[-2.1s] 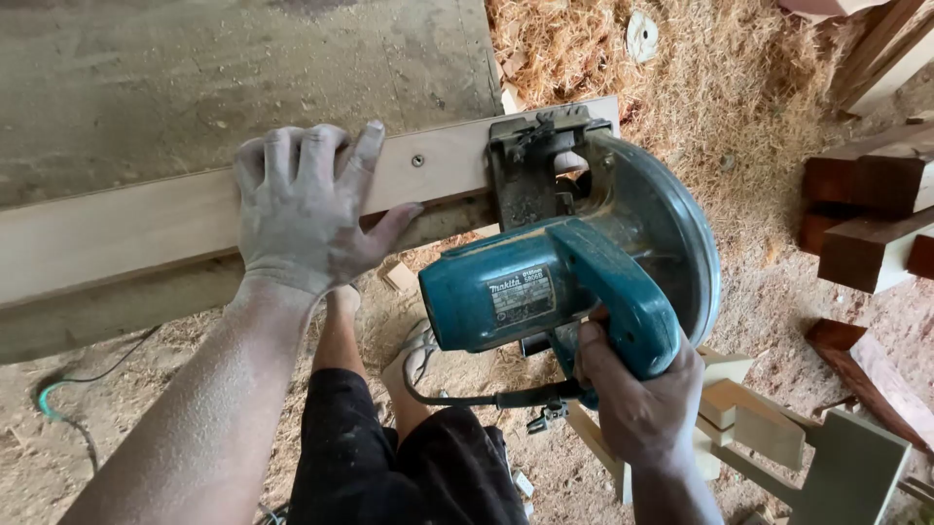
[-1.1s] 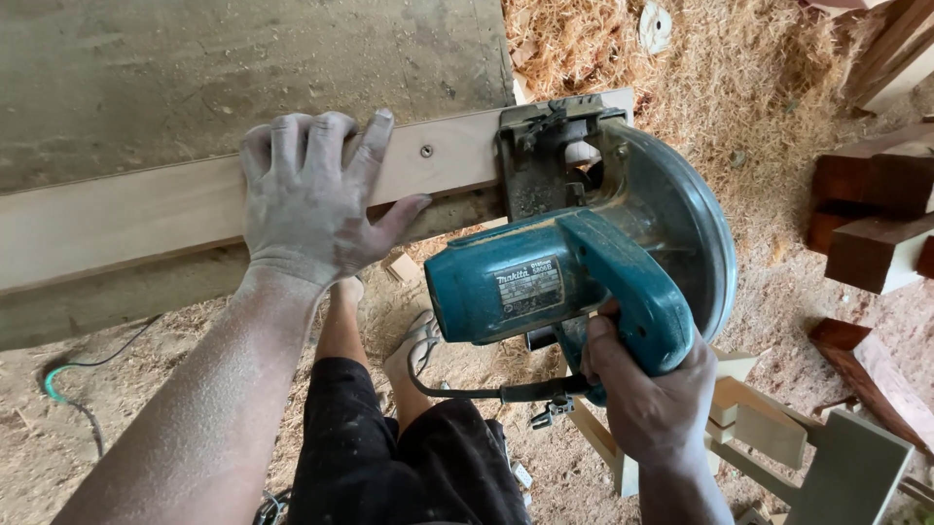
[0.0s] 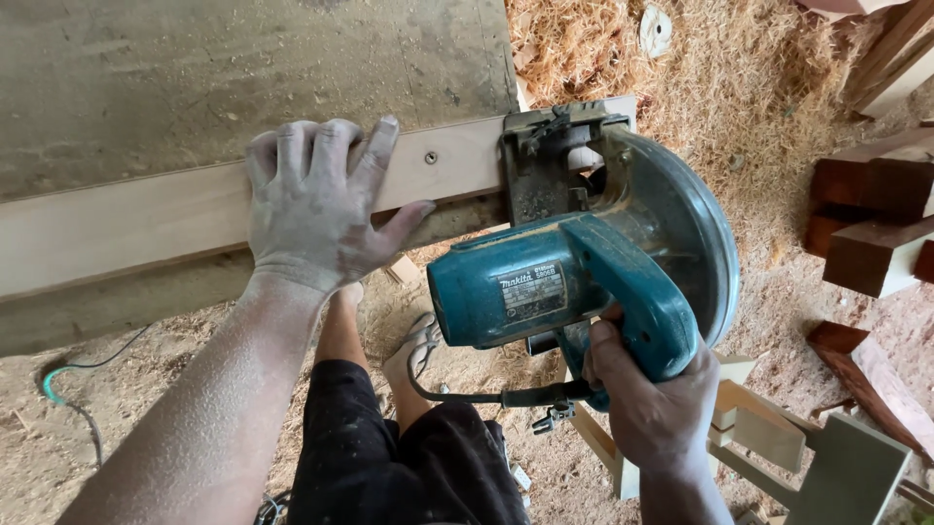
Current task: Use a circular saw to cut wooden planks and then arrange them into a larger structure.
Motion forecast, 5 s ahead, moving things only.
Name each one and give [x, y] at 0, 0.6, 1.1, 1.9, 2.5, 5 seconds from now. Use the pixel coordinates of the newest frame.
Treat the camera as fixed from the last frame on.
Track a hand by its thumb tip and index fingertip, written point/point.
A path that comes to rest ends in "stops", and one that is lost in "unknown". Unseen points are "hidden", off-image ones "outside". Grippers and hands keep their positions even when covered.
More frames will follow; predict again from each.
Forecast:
teal circular saw: [595, 267] [599, 262] [600, 253] [601, 232] [602, 217] hidden
pale wooden plank with small knot: [233, 204] [233, 204] [234, 202] [232, 200] [235, 203] outside
left hand: [434, 210]/[384, 123] [429, 213]/[383, 126] [430, 216]/[385, 127] [433, 212]/[391, 128] [435, 216]/[394, 130] [49, 9]/outside
right hand: [603, 327]/[603, 313] [605, 324]/[605, 309] [607, 317]/[607, 300] [605, 300]/[608, 283] [606, 285]/[608, 271] unknown

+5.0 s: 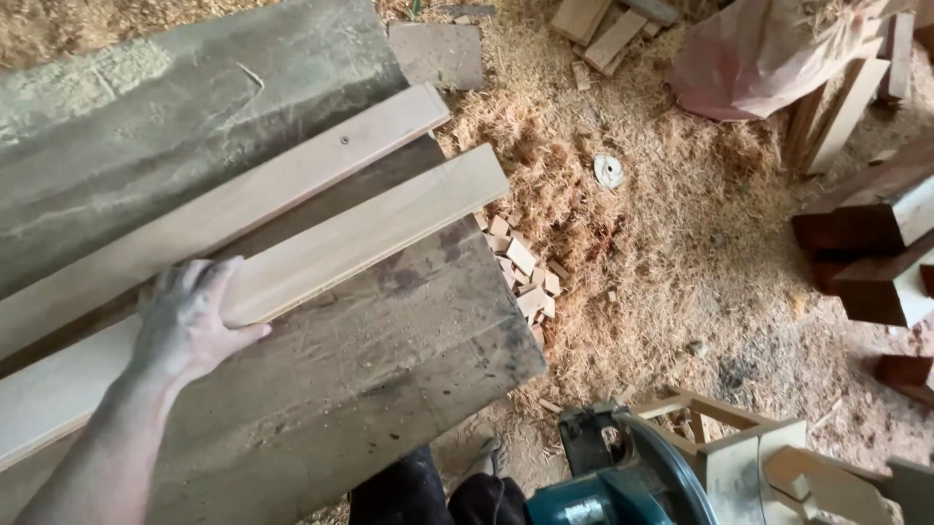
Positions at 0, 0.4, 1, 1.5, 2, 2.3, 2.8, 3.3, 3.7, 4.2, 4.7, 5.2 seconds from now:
teal circular saw: hidden [621, 501] [632, 497] [631, 494] [633, 490] [641, 471] [603, 430] [604, 420] [599, 421] [600, 414] stops
pale wooden plank: [263, 287] [327, 439] [345, 424] [340, 433] [344, 430] [366, 428] [386, 415] [403, 393] [416, 390] stops
left hand: [272, 341]/[238, 256] [370, 465]/[363, 378] [402, 450]/[383, 375] [401, 449]/[379, 379] [401, 451]/[380, 376] [443, 431]/[412, 360] [455, 413]/[416, 358] [454, 409]/[413, 354] [458, 410]/[415, 355] stops

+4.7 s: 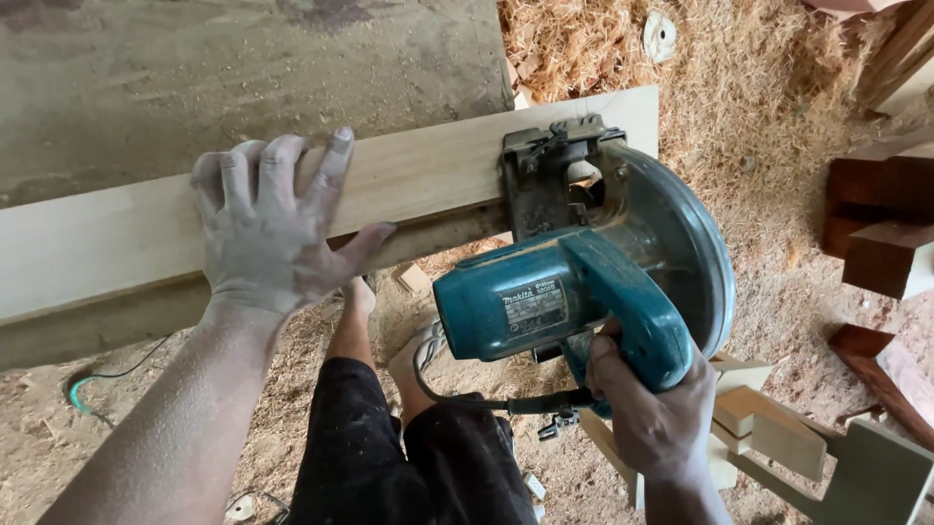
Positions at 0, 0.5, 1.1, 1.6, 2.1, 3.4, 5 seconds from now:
teal circular saw: [594, 274] [592, 271] [592, 265] [592, 257] [594, 242] [590, 197] hidden
pale wooden plank: [321, 193] [320, 193] [312, 189] [313, 182] [309, 174] [268, 117] outside
left hand: [385, 240]/[338, 140] [385, 242]/[341, 141] [388, 239]/[341, 140] [388, 240]/[343, 140] [389, 240]/[346, 144] [387, 238]/[348, 145] [6, 124]/outside
right hand: [602, 346]/[602, 332] [603, 341]/[602, 326] [601, 335]/[599, 322] [602, 329]/[600, 314] [600, 314]/[599, 300] [596, 273]/[598, 259] unknown

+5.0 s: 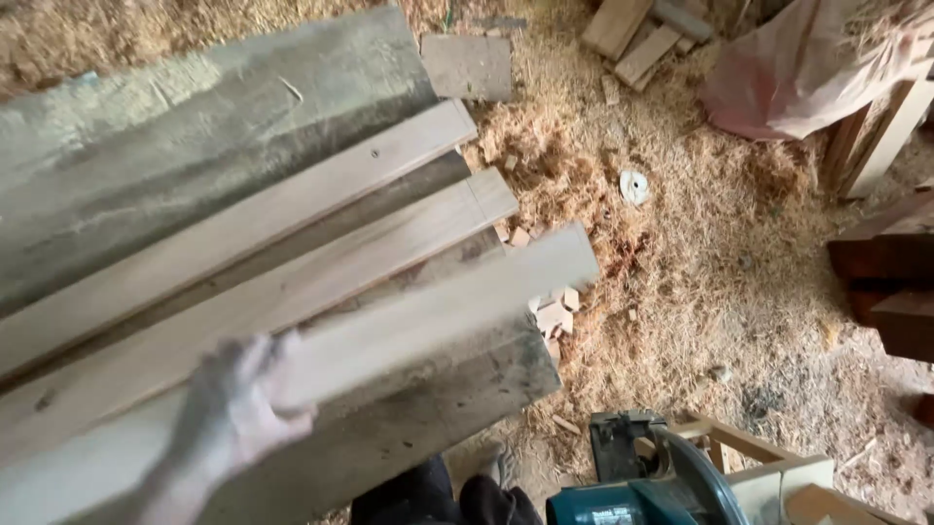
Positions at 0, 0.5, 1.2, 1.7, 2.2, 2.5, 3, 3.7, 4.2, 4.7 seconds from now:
teal circular saw: hidden hidden [656, 520] outside outside [675, 510] [646, 449] [634, 435] [632, 436] [626, 425]
pale wooden plank: [299, 372] [233, 219] [305, 239] [305, 239] [305, 239] [305, 239] [305, 239] hidden hidden hidden
pinkish wooden plank: [263, 303] [263, 303] [351, 397] [361, 455] [370, 456] [378, 443] [409, 444] [442, 414] [445, 416] [435, 417]
left hand: [306, 410]/[284, 332] [273, 268]/[239, 183] [395, 414]/[384, 331] [433, 437]/[420, 370] [430, 445]/[417, 378] [432, 438]/[419, 373] [489, 431]/[470, 366] [506, 403]/[486, 354] stops

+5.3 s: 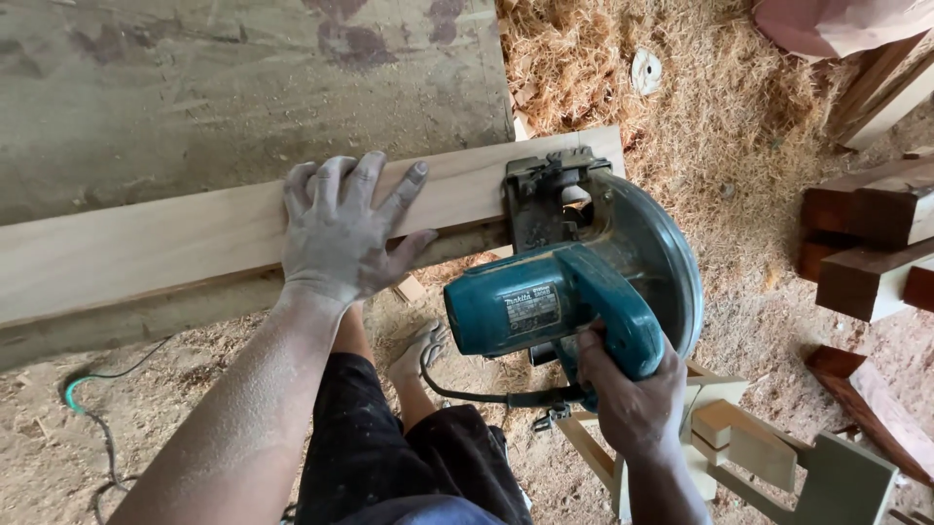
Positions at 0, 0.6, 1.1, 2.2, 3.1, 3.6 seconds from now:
teal circular saw: [581, 284] [582, 281] [583, 279] [582, 254] [583, 235] [580, 220]
pinkish wooden plank: [306, 222] [307, 219] [307, 219] [302, 221] [285, 229] [280, 229]
right hand: [586, 336]/[589, 334] [586, 336]/[589, 332] [586, 332]/[589, 330] [583, 305]/[585, 302] [584, 283]/[588, 277] [583, 264]/[586, 257]

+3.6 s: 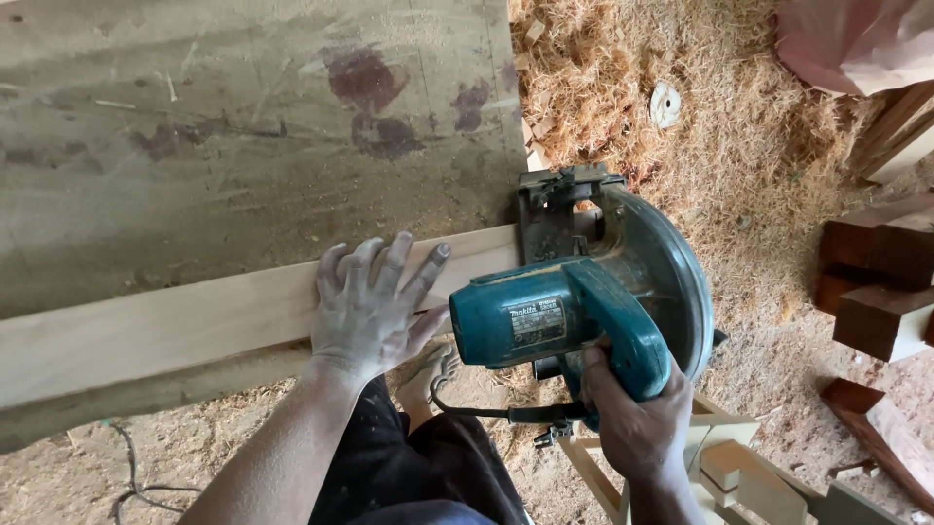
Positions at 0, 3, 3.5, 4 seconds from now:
teal circular saw: [590, 295] outside hidden hidden
pinkish wooden plank: [299, 302] hidden [173, 323] outside
right hand: [590, 353]/[593, 346] [621, 433]/[634, 426] [496, 377]/[504, 354] [331, 142]/[284, 12]

